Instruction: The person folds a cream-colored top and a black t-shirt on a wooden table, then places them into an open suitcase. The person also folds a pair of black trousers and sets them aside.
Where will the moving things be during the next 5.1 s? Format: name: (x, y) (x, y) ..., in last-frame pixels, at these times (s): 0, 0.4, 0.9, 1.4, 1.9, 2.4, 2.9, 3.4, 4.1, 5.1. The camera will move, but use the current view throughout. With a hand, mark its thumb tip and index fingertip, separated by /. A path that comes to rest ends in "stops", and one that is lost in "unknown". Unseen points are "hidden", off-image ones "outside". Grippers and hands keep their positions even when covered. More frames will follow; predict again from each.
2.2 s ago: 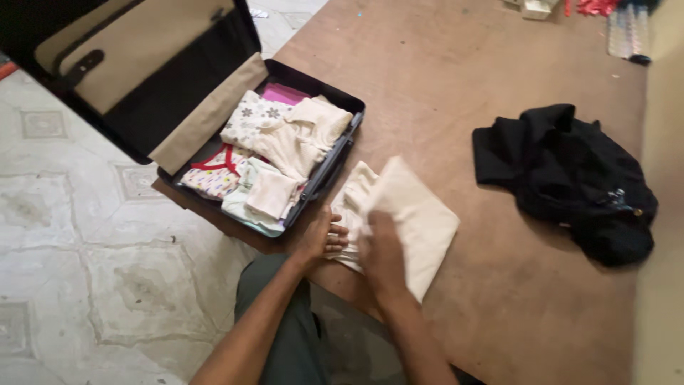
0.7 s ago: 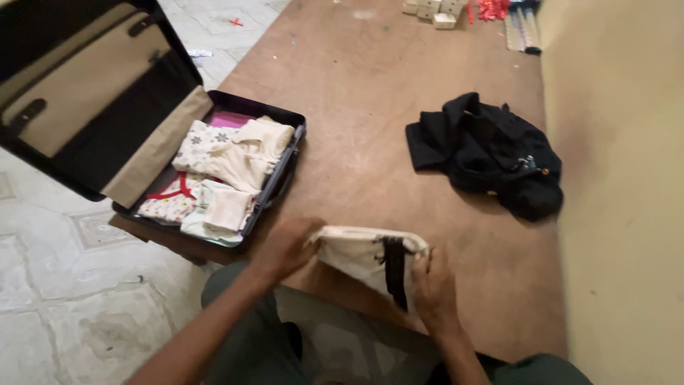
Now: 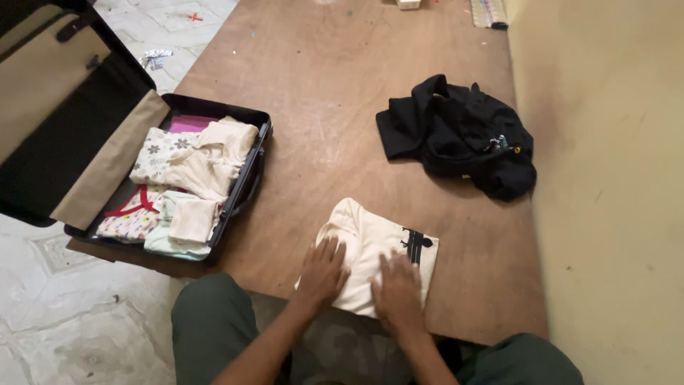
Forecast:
cream top with black print: (369, 260) (367, 264) (370, 261) (371, 262) (371, 261) (369, 261) (369, 266) (370, 264) (382, 268) (162, 211)
left hand: (347, 270)/(343, 243) (342, 257)/(336, 243) (348, 227)/(342, 228) (345, 224)/(339, 218) (366, 249)/(335, 212) (352, 261)/(327, 225) (356, 297)/(358, 270) (326, 279)/(307, 256) (329, 273)/(325, 255) (64, 220)/(48, 196)
right hand: (372, 281)/(383, 255) (363, 285)/(377, 258) (365, 284)/(378, 258) (366, 282)/(380, 256) (367, 283)/(382, 256) (368, 284)/(383, 259) (366, 293)/(381, 266) (408, 277)/(432, 269) (410, 272)/(419, 258) (171, 215)/(186, 188)

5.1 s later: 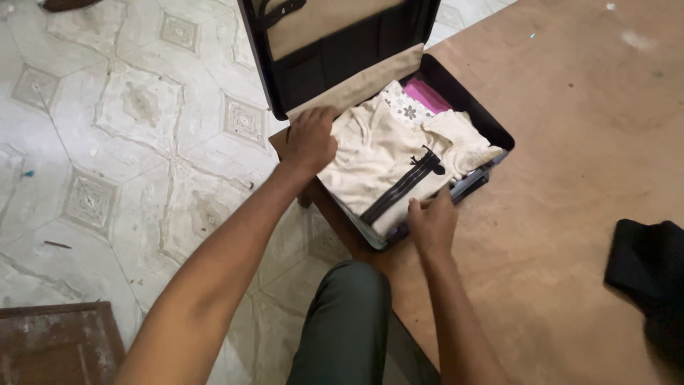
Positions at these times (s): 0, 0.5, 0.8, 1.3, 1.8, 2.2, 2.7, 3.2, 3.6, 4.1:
cream top with black print: (376, 167) (377, 165) (373, 158) (368, 159) (369, 158) (359, 157) stops
left hand: (331, 135)/(337, 109) (349, 180)/(349, 165) (412, 202)/(411, 172) (412, 196)/(411, 164) (412, 197)/(413, 166) (411, 202)/(405, 180) (494, 335)/(498, 302) (567, 381)/(583, 347) (598, 368)/(613, 333) (609, 368)/(623, 333)
right hand: (413, 195)/(439, 180) (397, 225)/(406, 213) (442, 199)/(456, 184) (462, 156)/(478, 153) (471, 156)/(479, 154) (481, 283)/(499, 269) outside/(597, 383) (620, 379)/outside (671, 373)/outside outside

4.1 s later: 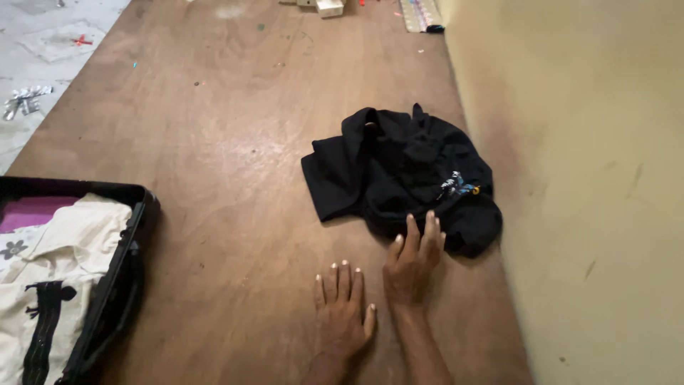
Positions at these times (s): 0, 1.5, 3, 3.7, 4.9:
black printed t-shirt: (436, 187) (396, 246) (404, 238) (389, 299) (344, 269)
left hand: (372, 306)/(356, 269) (362, 325)/(348, 291) outside outside outside
right hand: (398, 236)/(411, 215) (354, 338)/(373, 322) outside/(340, 369) outside outside

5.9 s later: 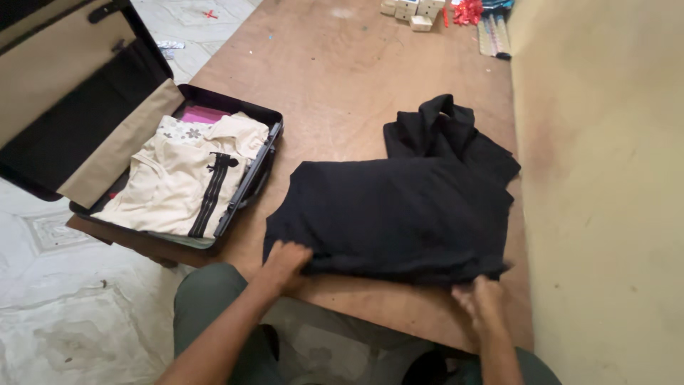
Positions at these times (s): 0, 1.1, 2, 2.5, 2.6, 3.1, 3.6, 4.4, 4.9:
black printed t-shirt: (390, 219) (390, 232) (399, 237) (407, 221) (407, 222) (403, 236) (409, 251) (402, 247) (404, 249)
left hand: (310, 276)/(312, 254) (284, 277)/(289, 261) (278, 244)/(277, 226) (295, 226)/(274, 203) (289, 228)/(269, 207) (268, 242)/(257, 216) (302, 249)/(298, 230) (312, 256)/(296, 227) (312, 258)/(296, 229)
right hand: (479, 274)/(472, 273) (417, 308)/(414, 284) (520, 346)/(520, 341) (500, 295)/(530, 286) (499, 297)/(526, 295) (515, 314)/(531, 305) (452, 287)/(465, 277) (338, 227)/(345, 227) (376, 217)/(382, 206)

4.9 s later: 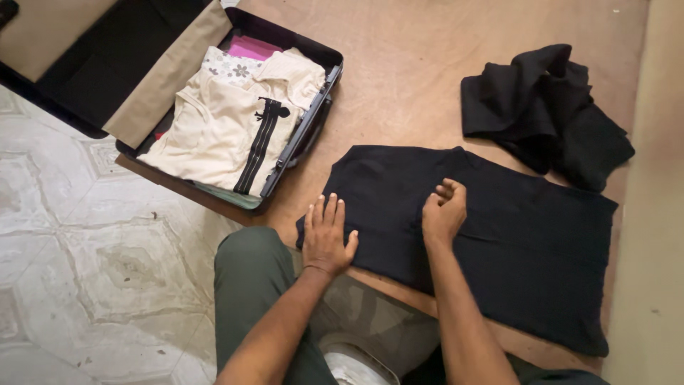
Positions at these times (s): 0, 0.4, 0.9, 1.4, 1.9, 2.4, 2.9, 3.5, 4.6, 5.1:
black printed t-shirt: (465, 237) (459, 235) (459, 238) (457, 241) (449, 232) (458, 241) (459, 245) (468, 247) (464, 250) (459, 242)
left hand: (354, 234)/(340, 200) (355, 234)/(340, 199) (377, 251)/(376, 216) (402, 279)/(403, 241) (383, 276)/(386, 267) (380, 281)/(385, 274) (394, 292)/(407, 268) (387, 286)/(394, 284) (385, 266)/(379, 225) (381, 263)/(373, 221)
right hand: (434, 193)/(444, 182) (453, 265)/(461, 249) (472, 287)/(501, 270) (520, 302)/(553, 294) (582, 330)/(596, 324) (593, 353)/(598, 350) (532, 299)/(554, 278) (464, 323)/(470, 311) (535, 295)/(582, 296) (496, 293)/(541, 292)

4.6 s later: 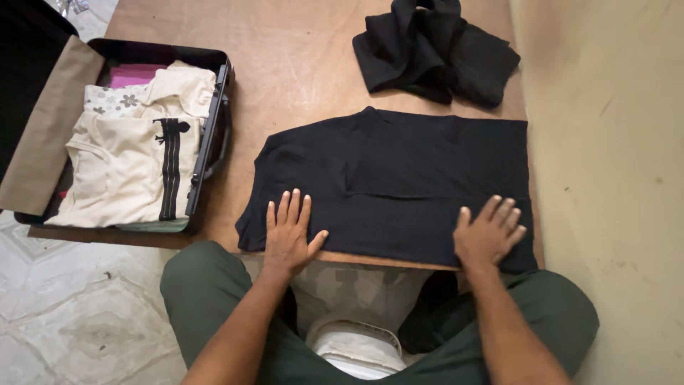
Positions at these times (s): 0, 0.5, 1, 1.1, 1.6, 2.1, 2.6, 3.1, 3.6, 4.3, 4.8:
black printed t-shirt: (390, 190) (384, 184) (402, 182) (397, 190) (406, 198) (398, 190) (396, 189) (392, 188) (393, 180) (384, 207) (379, 202)
left hand: (325, 231)/(306, 195) (320, 229)/(299, 194) (277, 231)/(270, 199) (257, 228)/(255, 201) (285, 245)/(287, 231) (295, 244)/(296, 226) (294, 161)/(291, 145) (298, 130)/(298, 121) (291, 127)/(297, 122) (282, 201)/(269, 181) (285, 201)/(269, 181)
right hand: (464, 207)/(501, 192) (434, 218)/(469, 203) (467, 217)/(515, 212) (466, 223)/(514, 219) (367, 257)/(377, 220) (423, 234)/(452, 206) (476, 176)/(496, 166) (489, 129)/(502, 102) (505, 124)/(512, 118) (397, 164)/(409, 164) (329, 136)/(332, 132)

